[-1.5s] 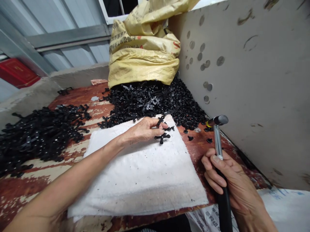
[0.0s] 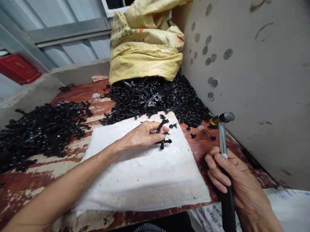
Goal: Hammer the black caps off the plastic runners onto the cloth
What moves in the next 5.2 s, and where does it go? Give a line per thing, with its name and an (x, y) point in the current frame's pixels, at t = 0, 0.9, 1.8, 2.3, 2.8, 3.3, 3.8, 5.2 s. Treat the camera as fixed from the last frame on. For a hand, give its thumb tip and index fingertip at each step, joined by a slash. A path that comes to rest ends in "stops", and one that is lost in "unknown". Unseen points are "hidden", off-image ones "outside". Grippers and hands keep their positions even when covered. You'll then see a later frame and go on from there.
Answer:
small mallet with yellow tip and black handle: (225, 159) (223, 157) (222, 157) (221, 158) (221, 158) (221, 157) (192, 156) (174, 143)
black X-shaped plastic runner: (161, 135) (145, 124) (142, 129) stops
left hand: (167, 137)/(167, 135) (151, 122)/(151, 121) (146, 128)/(141, 128) (145, 128)/(142, 127) (146, 128)/(142, 127) (146, 128)/(142, 127) (146, 131)/(140, 127) (146, 131)/(145, 128)
right hand: (213, 154)/(212, 153) (213, 154)/(211, 154) (211, 155)/(210, 153) (209, 155)/(210, 153) (209, 154)/(208, 152) (209, 154)/(210, 153) (186, 154)/(180, 143) (173, 146)/(160, 131)

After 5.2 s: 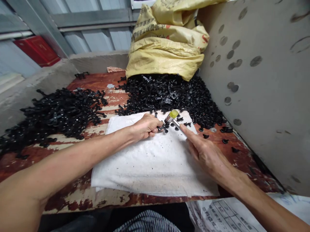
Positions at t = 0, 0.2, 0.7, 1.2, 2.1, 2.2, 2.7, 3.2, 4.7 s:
small mallet with yellow tip and black handle: (193, 140) (200, 137) (219, 156) (217, 155) (215, 155) (212, 151) (207, 142) (201, 139) (225, 156)
black X-shaped plastic runner: (159, 126) (160, 123) (165, 120) (165, 120) (165, 119) (165, 119) (165, 118) (165, 119) (174, 138)
left hand: (162, 126)/(163, 123) (164, 122)/(161, 119) (169, 119)/(165, 116) (168, 119)/(165, 117) (168, 119)/(163, 115) (169, 119)/(164, 116) (168, 120)/(165, 115) (168, 120)/(164, 116) (177, 131)/(173, 134)
right hand: (192, 142)/(180, 127) (193, 131)/(187, 126) (212, 142)/(210, 142) (210, 143)/(210, 143) (207, 145)/(202, 138) (206, 146)/(201, 131) (203, 142)/(194, 121) (199, 142)/(189, 125) (220, 143)/(213, 132)

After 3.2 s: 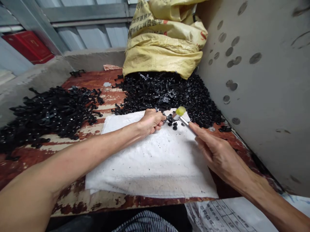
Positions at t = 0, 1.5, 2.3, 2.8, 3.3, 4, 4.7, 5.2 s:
small mallet with yellow tip and black handle: (200, 138) (224, 154) (223, 154) (223, 153) (222, 149) (219, 146) (211, 145) (213, 144)
black X-shaped plastic runner: (162, 117) (171, 137) (171, 136) (169, 136) (167, 135) stops
left hand: (165, 118)/(161, 114) (175, 129)/(170, 132) (174, 130)/(171, 132) (174, 130)/(170, 134) (171, 130)/(166, 132) stops
right hand: (197, 141)/(187, 123) (218, 141)/(212, 130) (218, 141)/(212, 131) (218, 141)/(212, 131) (216, 145)/(208, 128) (211, 146)/(204, 122) (208, 146)/(200, 123) (211, 146)/(201, 124)

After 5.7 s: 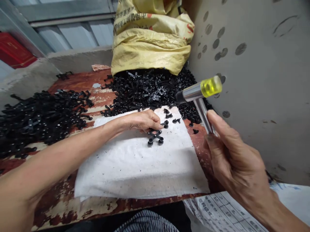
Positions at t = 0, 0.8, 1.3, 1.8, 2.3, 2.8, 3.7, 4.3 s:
small mallet with yellow tip and black handle: (213, 139) (201, 139) (195, 139) (190, 140) (190, 140) (204, 145) stops
black X-shaped plastic runner: (156, 133) (156, 133) (156, 134) (167, 144) (163, 132) (160, 129) stops
left hand: (164, 131)/(155, 131) (163, 129)/(154, 131) (162, 130)/(154, 132) (173, 138)/(165, 139) (166, 127)/(158, 136) (167, 127)/(154, 132) (167, 126)/(154, 132) (162, 126)/(153, 126)

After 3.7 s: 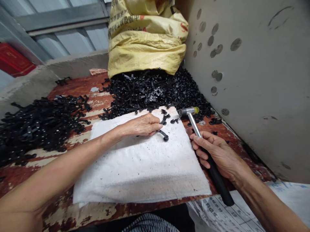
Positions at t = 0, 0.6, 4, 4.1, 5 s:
small mallet with yellow tip and black handle: (201, 146) (203, 146) hidden (200, 133) (224, 147)
black X-shaped plastic runner: hidden hidden (72, 96) (83, 99) (207, 136)
left hand: (164, 128)/(152, 134) (160, 127)/(151, 128) (73, 99)/(64, 92) (85, 100)/(79, 93) (220, 134)/(203, 129)
right hand: (190, 136)/(196, 142) (194, 135)/(190, 136) unknown

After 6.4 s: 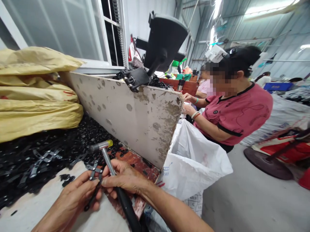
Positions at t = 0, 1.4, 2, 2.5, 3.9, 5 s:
black X-shaped plastic runner: (95, 181) (55, 213) (56, 211) (58, 211) (57, 211) (53, 213)
left hand: (105, 176)/(103, 177) (62, 197)/(57, 209) (63, 196)/(59, 207) (64, 196)/(60, 207) (65, 195)/(60, 207) (63, 196)/(57, 209)
right hand: (94, 187)/(103, 175) (97, 182)/(107, 176) stops

